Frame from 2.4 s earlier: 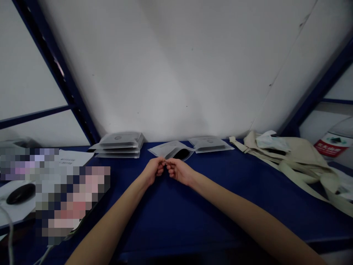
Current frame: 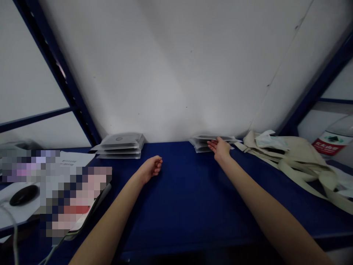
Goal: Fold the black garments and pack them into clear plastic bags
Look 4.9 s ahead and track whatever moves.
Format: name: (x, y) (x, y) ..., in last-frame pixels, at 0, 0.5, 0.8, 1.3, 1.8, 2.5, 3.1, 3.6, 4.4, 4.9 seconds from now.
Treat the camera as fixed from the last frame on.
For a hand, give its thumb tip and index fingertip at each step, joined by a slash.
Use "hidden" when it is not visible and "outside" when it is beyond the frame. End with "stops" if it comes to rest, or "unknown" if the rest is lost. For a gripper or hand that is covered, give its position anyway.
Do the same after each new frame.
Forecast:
frosted plastic bag with black garment inside: (214, 138) (209, 136) stops
frosted plastic zip bag with logo: (121, 138) (121, 138) (121, 138) (120, 138) (135, 143) (164, 145) (167, 144) stops
left hand: (161, 159)/(161, 162) (164, 161)/(164, 165) (169, 168)/(168, 172) (171, 170)/(170, 172) (169, 169)/(168, 170) (179, 165)/(180, 168) (188, 150)/(195, 153) (179, 150)/(182, 151) (157, 154)/(156, 151) (161, 157)/(164, 153)
right hand: (215, 138)/(215, 138) (208, 140)/(206, 145) (178, 155)/(179, 157) (140, 145)/(141, 149) (160, 146)/(163, 148) (185, 149)/(187, 151) (186, 150)/(191, 152) (187, 149)/(191, 151) (184, 148)/(186, 153) (177, 155)/(173, 149)

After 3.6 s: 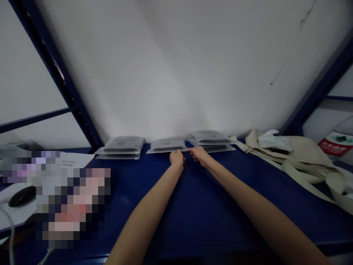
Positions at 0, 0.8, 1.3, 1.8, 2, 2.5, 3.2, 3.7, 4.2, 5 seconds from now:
frosted plastic zip bag with logo: (167, 145) (167, 146) (168, 145) (168, 143) (169, 143) (168, 153) (169, 151) stops
black garment: hidden (170, 152) (169, 152) (167, 150) (167, 151) (172, 143) (170, 155) (172, 180) (173, 183) (182, 154)
left hand: (179, 151)/(181, 152) (156, 155)/(155, 152) (160, 158)/(163, 154) (162, 159)/(161, 145) (161, 158)/(161, 146) (160, 156)/(161, 146) (164, 145)/(166, 145) (151, 148)/(150, 137) (168, 163)/(168, 165) (148, 141)/(149, 145)
right hand: (187, 149)/(190, 152) (184, 149)/(186, 154) (177, 156)/(173, 149) (168, 160)/(170, 156) (170, 158)/(170, 155) (183, 144)/(179, 140) (181, 145)/(181, 147) (181, 161)/(179, 163) (179, 160)/(179, 163) (207, 131)/(213, 141)

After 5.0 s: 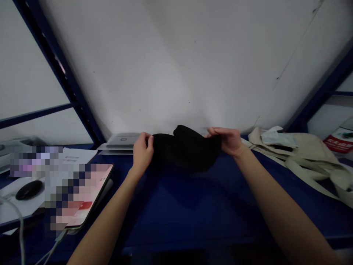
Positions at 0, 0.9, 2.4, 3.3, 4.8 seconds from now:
black garment: (186, 149) (185, 175) (182, 182) (182, 191) (184, 186)
left hand: (152, 136)/(152, 140) (168, 160)/(165, 166) (172, 192)/(164, 204) (159, 184)/(153, 185) (162, 218)/(170, 171)
right hand: (212, 126)/(218, 136) (217, 159)/(214, 160) (192, 172)/(197, 171) (215, 215)/(215, 218) (199, 171)/(195, 158)

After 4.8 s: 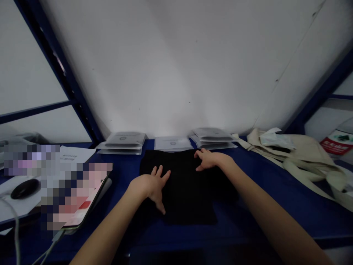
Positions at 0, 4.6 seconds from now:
black garment: (184, 185) (182, 203)
left hand: (161, 217)/(170, 171) (124, 229)/(126, 222)
right hand: (198, 171)/(195, 158) (234, 219)/(232, 218)

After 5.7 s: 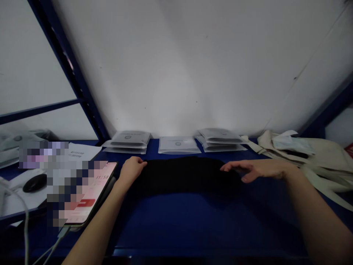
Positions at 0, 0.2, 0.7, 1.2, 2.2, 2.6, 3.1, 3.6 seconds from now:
black garment: (183, 176) (184, 176) (183, 174) (183, 174) (189, 171) (192, 168) (178, 169) (179, 167)
left hand: (145, 163)/(144, 166) (145, 163)/(143, 166) (145, 163)/(143, 166) (145, 163)/(142, 165) (152, 159)/(148, 155) (153, 166)/(151, 155) (153, 166)/(152, 155) (156, 170)/(147, 171)
right hand: (239, 178)/(227, 173) (230, 171)/(231, 174) (241, 181)/(231, 176) (237, 173)/(243, 173) (239, 158)/(240, 161) (240, 147)/(237, 150) (189, 158)/(192, 165) (181, 184)/(177, 168)

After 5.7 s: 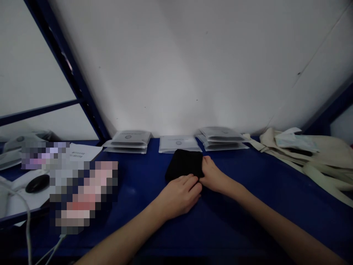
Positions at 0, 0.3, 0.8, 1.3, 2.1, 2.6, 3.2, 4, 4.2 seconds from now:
black garment: (184, 165) (183, 164) (183, 169) (187, 169) (184, 162) (180, 159) (177, 160) (180, 155) (179, 155)
left hand: (199, 193)/(199, 188) (192, 189)/(197, 185) (176, 173)/(177, 169) (178, 176)/(174, 162) (175, 168)/(172, 152) (170, 157)/(169, 152) (168, 151)/(169, 150) (171, 156)/(169, 147) (168, 154)/(169, 151)
right hand: (199, 176)/(195, 162) (205, 167)/(193, 154) (191, 169)/(195, 176) (196, 173)/(199, 166) (196, 162)/(192, 155) (188, 157)/(186, 147) (172, 173)/(172, 157) (170, 167)/(173, 149) (172, 165)/(176, 148)

